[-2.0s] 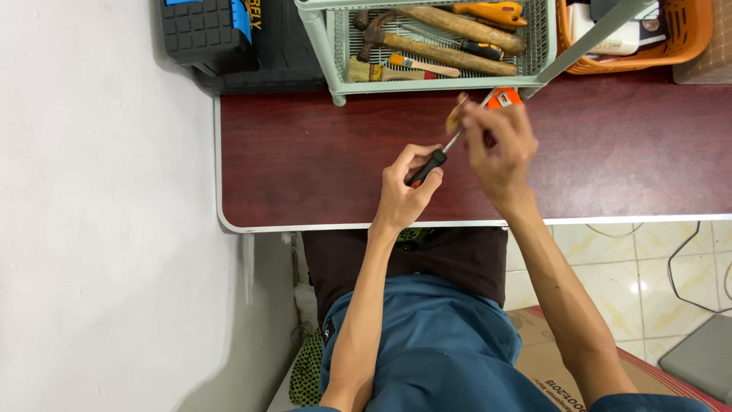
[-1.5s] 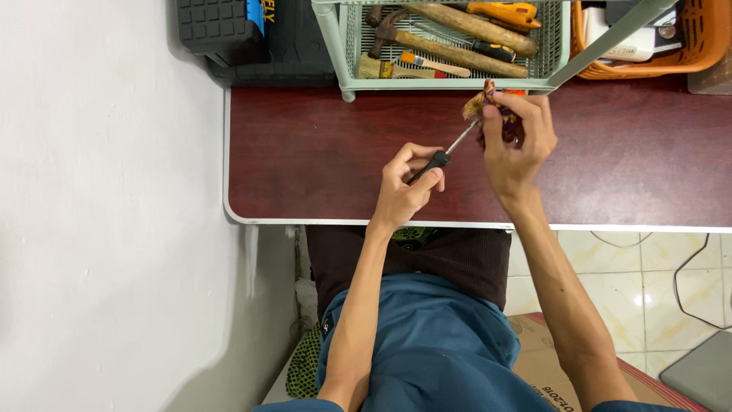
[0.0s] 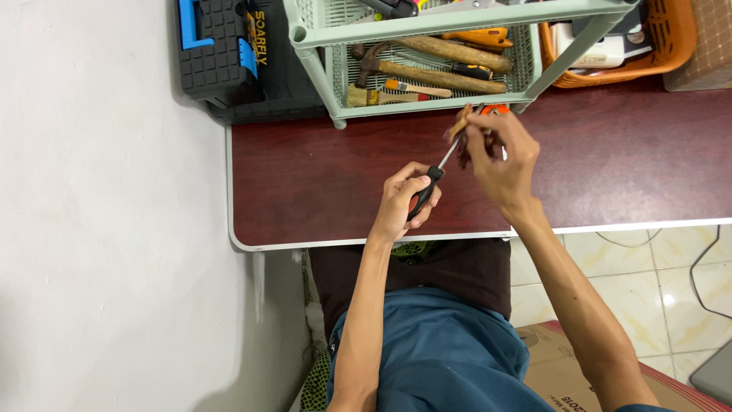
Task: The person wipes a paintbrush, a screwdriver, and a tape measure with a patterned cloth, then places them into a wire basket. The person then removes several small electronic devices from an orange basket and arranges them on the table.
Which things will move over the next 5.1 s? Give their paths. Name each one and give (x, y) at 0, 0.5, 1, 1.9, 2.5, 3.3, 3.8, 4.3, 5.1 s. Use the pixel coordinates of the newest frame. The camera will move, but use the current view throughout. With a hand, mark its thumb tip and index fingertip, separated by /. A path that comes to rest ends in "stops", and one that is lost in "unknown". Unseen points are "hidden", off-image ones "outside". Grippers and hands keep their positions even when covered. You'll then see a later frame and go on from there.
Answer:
black and red screwdriver: (441, 164) (445, 165) (436, 165) (427, 164) (424, 143) (430, 146) (430, 157) stops
patterned cloth: (471, 132) (472, 129) (458, 131) (454, 140) (416, 160) (427, 163) (439, 153) (461, 133) (457, 136)
left hand: (425, 179)/(437, 179) (431, 178)/(438, 181) (431, 182)/(429, 173) (423, 182)/(417, 166) (410, 167)/(415, 170) (414, 168)/(421, 173) (418, 172)/(426, 174) (431, 174)/(432, 167) (426, 173)/(426, 164)
right hand: (473, 128)/(473, 120) (483, 120)/(484, 111) (465, 124)/(459, 117) (445, 133)/(447, 119) (425, 153)/(421, 141) (430, 154)/(427, 144) (441, 148)/(436, 137) (465, 128)/(462, 120) (465, 131)/(462, 123)

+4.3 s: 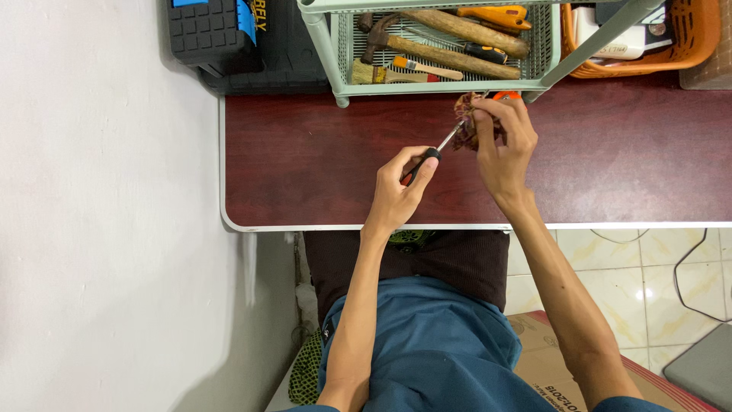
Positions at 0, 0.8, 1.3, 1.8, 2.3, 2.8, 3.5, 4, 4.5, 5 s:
patterned cloth: (469, 120) (463, 123) (448, 134) (449, 138) (470, 117) (480, 115) (455, 136) (474, 118) (461, 135) (446, 154)
left hand: (435, 162)/(436, 155) (430, 161)/(430, 151) (422, 163)/(428, 149) (421, 166)/(425, 150) (428, 169)/(429, 149) (432, 171)/(431, 148) (422, 171)/(424, 149) (427, 161)/(431, 147) (432, 161)/(430, 145) (435, 168)/(424, 137)
right hand: (473, 115)/(471, 106) (472, 118)/(471, 110) (458, 126)/(459, 123) (453, 132)/(445, 126) (478, 111)/(470, 106) (486, 102)/(492, 91) (461, 123)/(458, 118) (477, 108)/(475, 104) (465, 121)/(463, 118) (442, 147)/(439, 139)

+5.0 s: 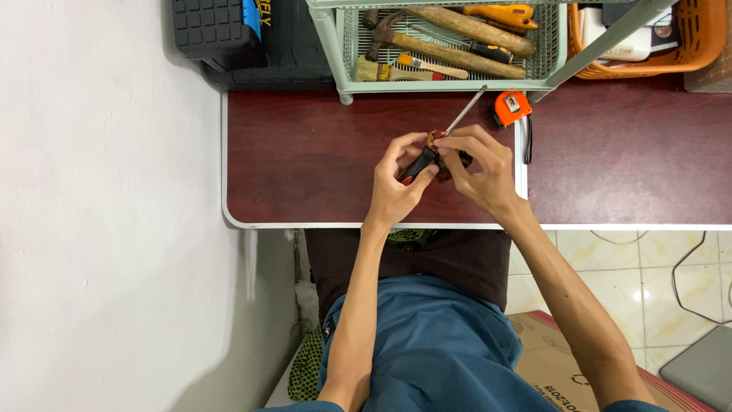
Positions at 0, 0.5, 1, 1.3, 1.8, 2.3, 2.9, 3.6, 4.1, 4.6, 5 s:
patterned cloth: (448, 154) (452, 145) (478, 119) (455, 145) (472, 134) (453, 146) (468, 131) (446, 151) (487, 123) (501, 117) (480, 129)
left hand: (437, 168)/(426, 137) (437, 168)/(431, 146) (436, 170)/(432, 147) (435, 170)/(432, 145) (436, 171)/(435, 149) (433, 167)/(434, 148) (432, 166)/(427, 142) (433, 164)/(426, 141) (429, 166)/(437, 156) (430, 161)/(432, 148) (425, 157)/(440, 156)
right hand: (445, 148)/(442, 139) (457, 139)/(451, 136) (480, 109)/(479, 102) (456, 141)/(454, 136) (478, 123)/(476, 118) (461, 135)/(460, 128) (473, 122)/(471, 115) (451, 142)/(448, 135) (492, 104)/(488, 100) (515, 113)/(524, 101) (483, 112)/(482, 106)

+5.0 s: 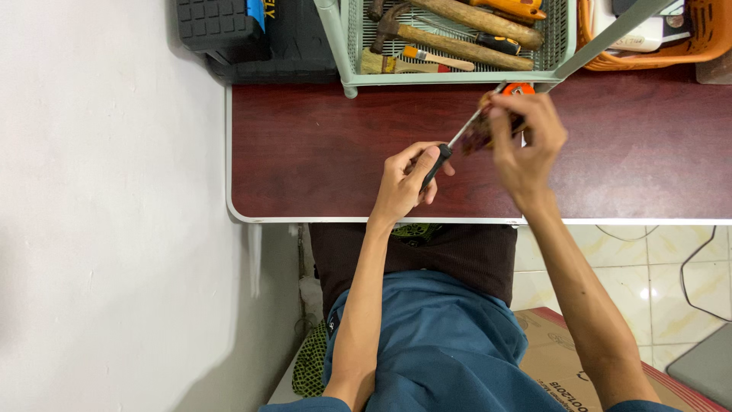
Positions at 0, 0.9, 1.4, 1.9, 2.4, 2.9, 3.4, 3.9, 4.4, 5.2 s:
black and red screwdriver: (452, 142) (453, 144) (423, 141) (423, 150) (432, 146) (431, 149) (435, 151) (435, 151) (430, 155) (431, 167)
patterned cloth: (488, 124) (488, 129) (434, 171) (458, 139) (450, 153) (471, 136) (490, 120) (479, 127) (461, 148) (479, 140)
left hand: (433, 152)/(448, 151) (439, 159)/(442, 143) (420, 147)/(414, 125) (438, 160)/(430, 126) (435, 152)/(434, 127) (432, 151)/(430, 142) (429, 150)/(441, 149) (436, 152)/(434, 145) (419, 146)/(430, 159) (423, 147)/(436, 174)
right hand: (492, 107)/(491, 100) (492, 114)/(492, 106) (433, 154)/(433, 144) (450, 132)/(447, 119) (444, 146)/(445, 133) (461, 124)/(465, 115) (485, 106)/(489, 99) (475, 114)/(477, 108) (451, 140)/(450, 135) (470, 123)/(474, 116)

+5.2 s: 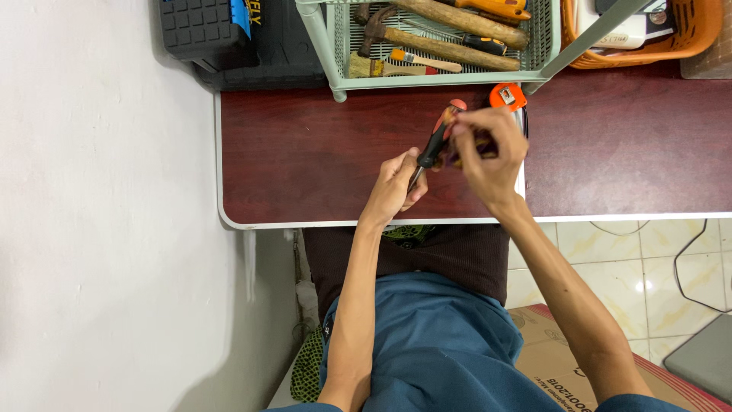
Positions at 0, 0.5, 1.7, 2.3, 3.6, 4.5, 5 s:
black and red screwdriver: (421, 167) (418, 163) (439, 46) (433, 49) (427, 65) stops
patterned cloth: (468, 140) (457, 150) (448, 151) (448, 151) (440, 159) (411, 156) (425, 154)
orange and teal tape measure: (508, 98) (508, 98) (508, 98) (508, 98) (395, 127) (401, 136) (412, 139)
left hand: (412, 148)/(427, 174) (411, 148)/(422, 162) (390, 50)/(392, 45) (393, 55)/(394, 51) (385, 125)/(392, 123) (377, 134)/(399, 108) (390, 139)/(409, 110)
right hand: (459, 123)/(461, 116) (450, 138)/(451, 134) (465, 59)/(472, 41) (471, 57)/(468, 51) (442, 127)/(435, 134) (404, 156)/(401, 144) (421, 153)/(418, 142)

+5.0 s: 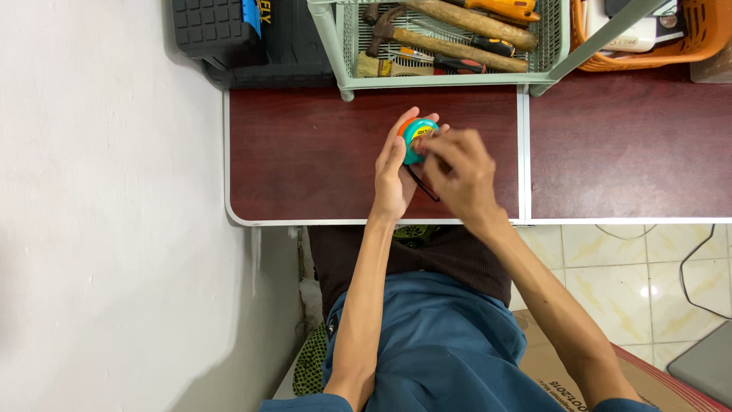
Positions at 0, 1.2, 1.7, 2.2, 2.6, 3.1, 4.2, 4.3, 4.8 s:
patterned cloth: (431, 153) (439, 153) (449, 146) (443, 150) (444, 146) (440, 140) (428, 157) (445, 144) (460, 133)
orange and teal tape measure: (419, 138) (420, 138) (427, 143) (422, 141) (419, 142) (415, 142) (402, 138) (414, 135) (428, 135)
left hand: (397, 137)/(417, 109) (401, 134)/(419, 112) (408, 138)/(423, 114) (403, 138)/(416, 111) (400, 137)/(414, 110) (406, 140)/(410, 110) (405, 140)/(397, 109) (411, 142)/(406, 110) (416, 140)/(418, 111)
right hand: (427, 152)/(425, 141) (424, 150)/(425, 140) (440, 139)/(434, 127) (438, 150)/(428, 139) (433, 144)/(428, 133) (433, 134)/(428, 124) (428, 156)/(418, 147) (437, 142)/(427, 135) (449, 131)/(444, 119)

